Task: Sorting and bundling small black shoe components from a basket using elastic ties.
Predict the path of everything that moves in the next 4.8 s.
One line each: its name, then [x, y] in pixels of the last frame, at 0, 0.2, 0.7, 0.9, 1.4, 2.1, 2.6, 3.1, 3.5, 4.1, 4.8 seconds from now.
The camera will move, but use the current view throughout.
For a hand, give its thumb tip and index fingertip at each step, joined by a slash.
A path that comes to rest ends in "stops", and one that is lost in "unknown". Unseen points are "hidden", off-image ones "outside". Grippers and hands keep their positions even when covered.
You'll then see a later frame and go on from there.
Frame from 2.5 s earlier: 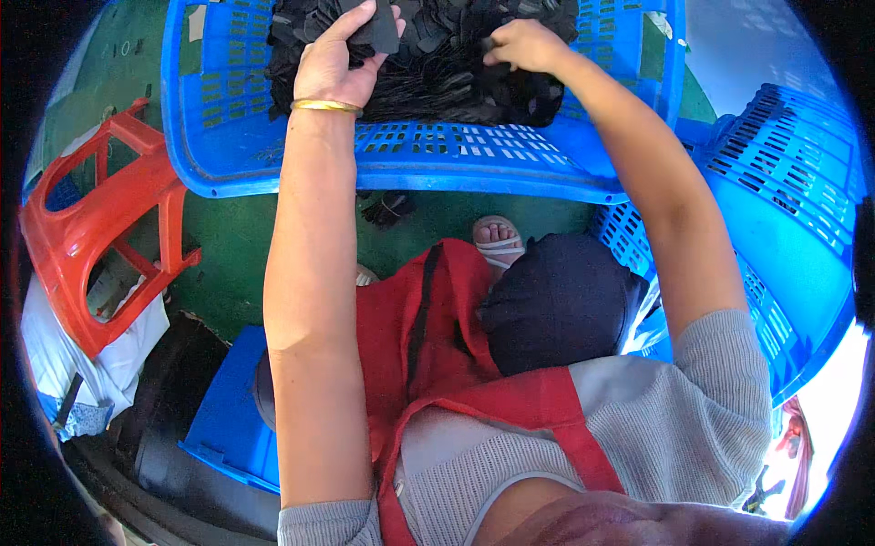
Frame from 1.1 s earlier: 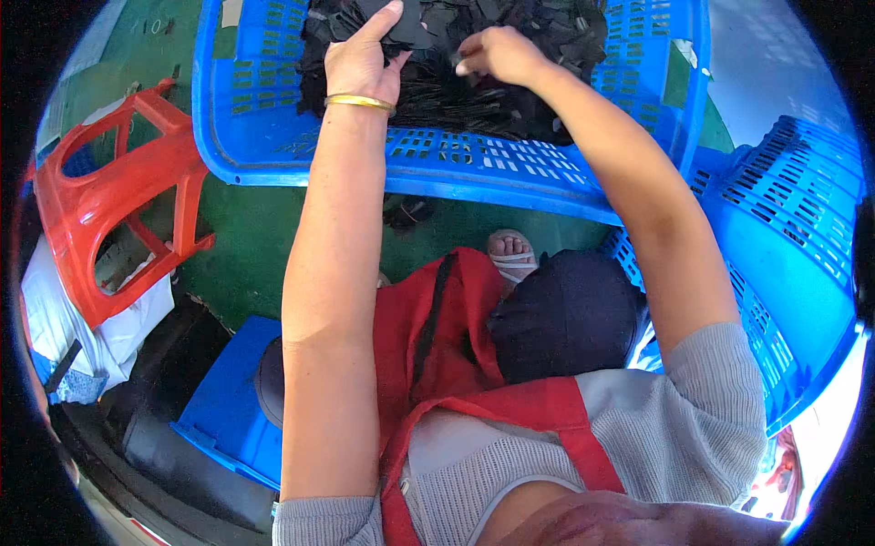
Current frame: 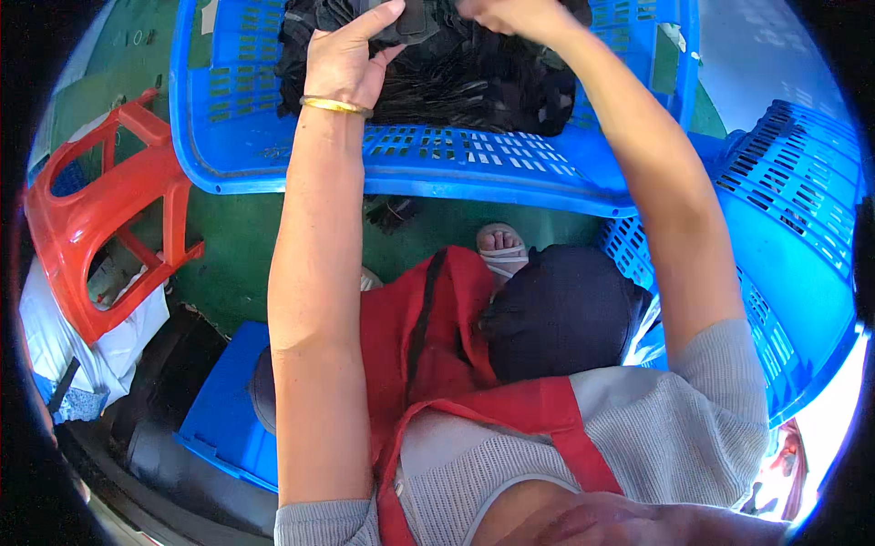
stack of black shoe pieces: [407, 19] [401, 29] [396, 19] [389, 36] [372, 35] [385, 19] [389, 28] [362, 29] [368, 21] [381, 28] [373, 28]
left hand: [392, 10]/outside [386, 10]/outside outside outside outside [368, 3]/outside outside [354, 1]/outside outside outside outside
right hand: [457, 0]/[454, 7] [493, 67]/[488, 55] outside [386, 8]/[400, 3] [458, 75]/[453, 65] [494, 19]/[500, 21] [395, 4]/[405, 10] [449, 68]/[446, 47] outside [461, 28]/[453, 24] [481, 30]/[479, 18]

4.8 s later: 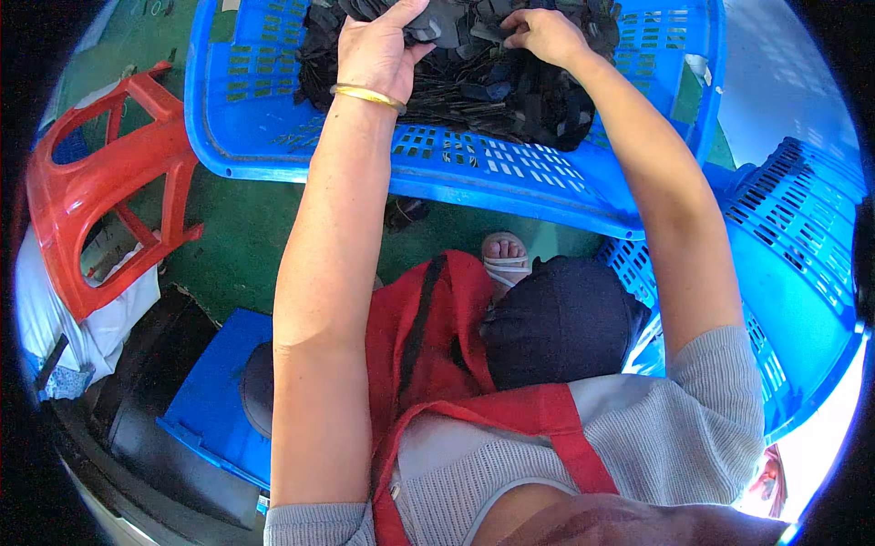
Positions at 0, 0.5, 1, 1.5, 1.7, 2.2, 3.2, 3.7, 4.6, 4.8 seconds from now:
stack of black shoe pieces: [417, 20] [471, 91] [569, 270] [357, 313] [267, 327] [162, 340] [167, 433] [174, 318] [252, 226] [211, 270]
white elastic band: hidden [230, 176] [230, 176] [230, 176] [230, 176] [230, 176] [225, 163] [193, 309] [312, 412] [377, 426]
left hand: outside outside [601, 275]/[625, 219] [527, 452]/[527, 415] [539, 440]/[542, 397] [193, 334]/[152, 267] [185, 439]/[165, 401] [192, 321]/[182, 294] [317, 280]/[231, 131] [280, 331]/[191, 152]
right hand: [516, 39]/[515, 26] [462, 8]/[465, 17] unknown

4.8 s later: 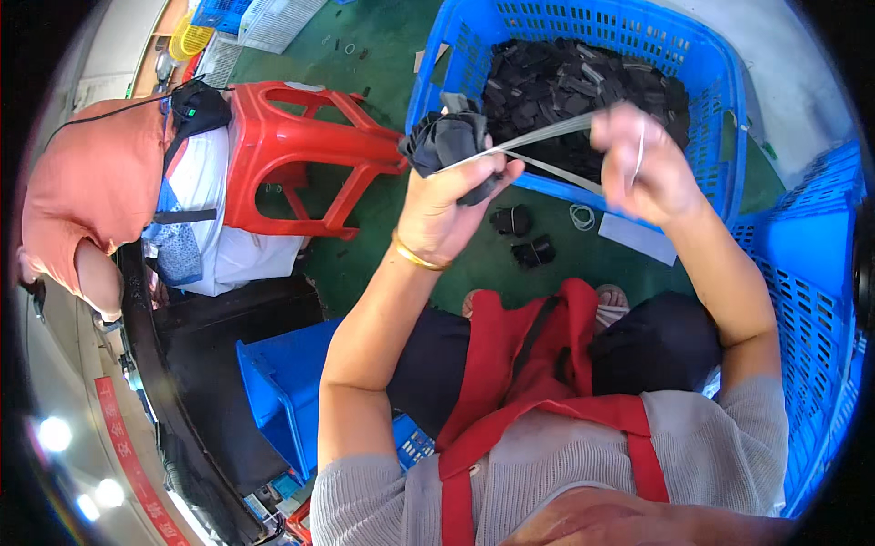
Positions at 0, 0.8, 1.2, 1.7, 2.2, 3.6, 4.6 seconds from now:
stack of black shoe pieces: [448, 147] [532, 199] [549, 263] [558, 262] stops
white elastic band: [533, 139] [537, 197] [554, 240] [563, 265] stops
small stack of black shoe pieces: hidden hidden hidden hidden [609, 93] [573, 95] [555, 95]
left hand: [483, 166]/[456, 102] [543, 233]/[476, 120] [542, 277]/[566, 265] [541, 300]/[561, 286] [584, 75]/[583, 84] [572, 83]/[585, 96] [561, 79]/[569, 87]
right hand: [625, 159]/[586, 140] [543, 208]/[531, 170] [646, 84]/[645, 87] [635, 144]/[633, 144] [620, 94]/[616, 95] [599, 71]/[596, 75] [626, 126]/[621, 118]

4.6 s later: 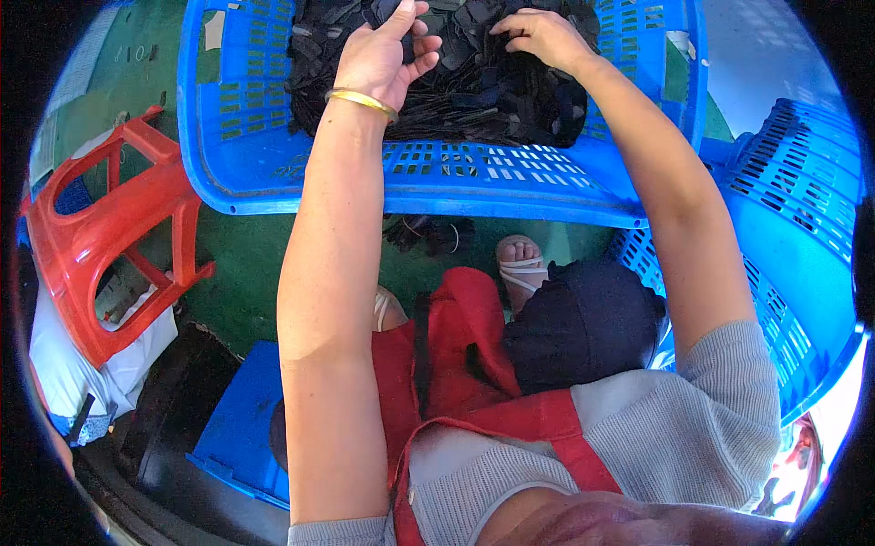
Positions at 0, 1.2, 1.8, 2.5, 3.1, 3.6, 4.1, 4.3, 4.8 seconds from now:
small stack of black shoe pieces: [399, 27] [435, 36] [405, 39] [404, 32] [386, 35] [387, 36] [386, 13] [414, 13] [394, 26]
left hand: [406, 2]/[421, 10] [422, 7]/outside [394, 4]/[407, 7] outside [385, 8]/[393, 9] [396, 11]/[400, 15] outside outside [387, 14]/outside
right hand: [508, 44]/[499, 33] [499, 8]/[489, 0] [504, 9]/[510, 15] [421, 1]/[421, 12] [508, 30]/[508, 21] [515, 23]/[518, 14] outside [442, 7]/[441, 2] [507, 21]/[504, 10]

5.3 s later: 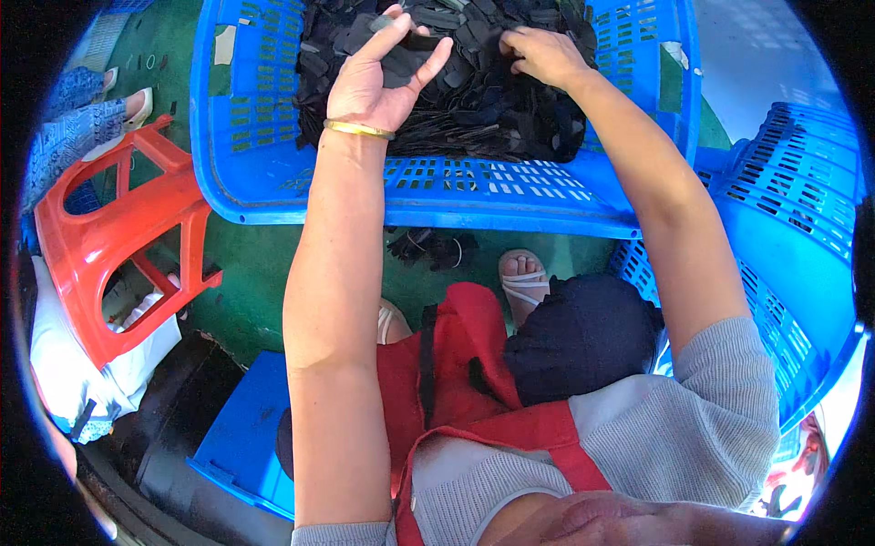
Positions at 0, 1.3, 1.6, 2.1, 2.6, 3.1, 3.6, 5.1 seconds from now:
small stack of black shoe pieces: [398, 55] [397, 57] [394, 54] [399, 57] [392, 56] [398, 62] [400, 61] [375, 61]
left hand: [392, 20]/[393, 12] [392, 25]/[400, 26] [397, 27]/[394, 23] [399, 23]/[399, 23] [387, 30]/[388, 26] [394, 29]/[397, 29] [394, 30]/[398, 34] [373, 27]/[374, 27]
right hand: [519, 64]/[505, 44] [477, 7]/[473, 9] [491, 31]/[484, 23] outside [483, 44]/[491, 23] [496, 31]/[496, 23] [502, 42]/[506, 39] outside/[477, 3]

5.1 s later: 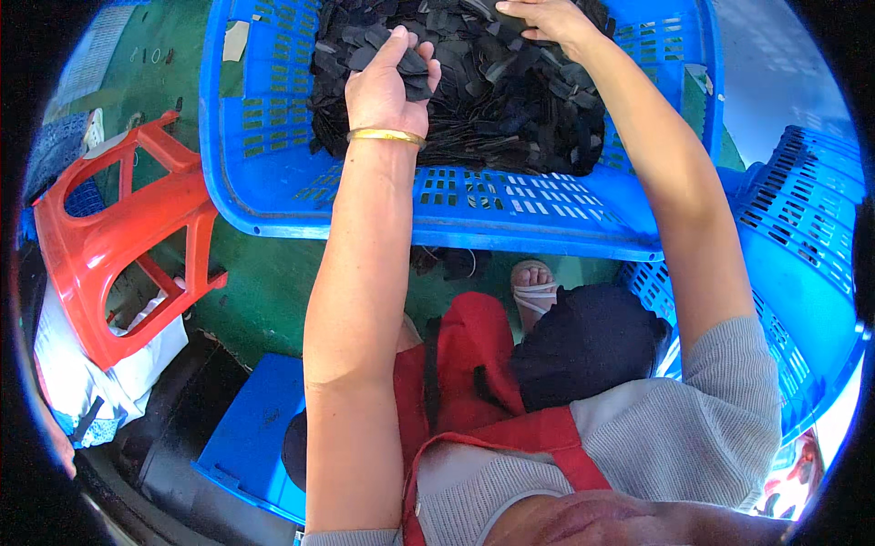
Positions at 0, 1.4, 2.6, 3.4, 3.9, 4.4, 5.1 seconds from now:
small stack of black shoe pieces: [402, 66] [420, 60] [413, 60] [410, 66] [428, 62] [421, 68] [427, 71]
left hand: [402, 29]/[402, 29] [426, 25]/[421, 25] [423, 33]/[412, 35] [422, 37]/[413, 41] [443, 29]/[435, 32] [442, 52]/[439, 39] [445, 51]/[439, 41]
right hand: [503, 2]/[505, 8] [463, 24]/[458, 26] [525, 31]/[523, 15] [524, 34]/[525, 18] [484, 7]/[478, 10] [535, 16]/[527, 10] [538, 41]/[537, 22]

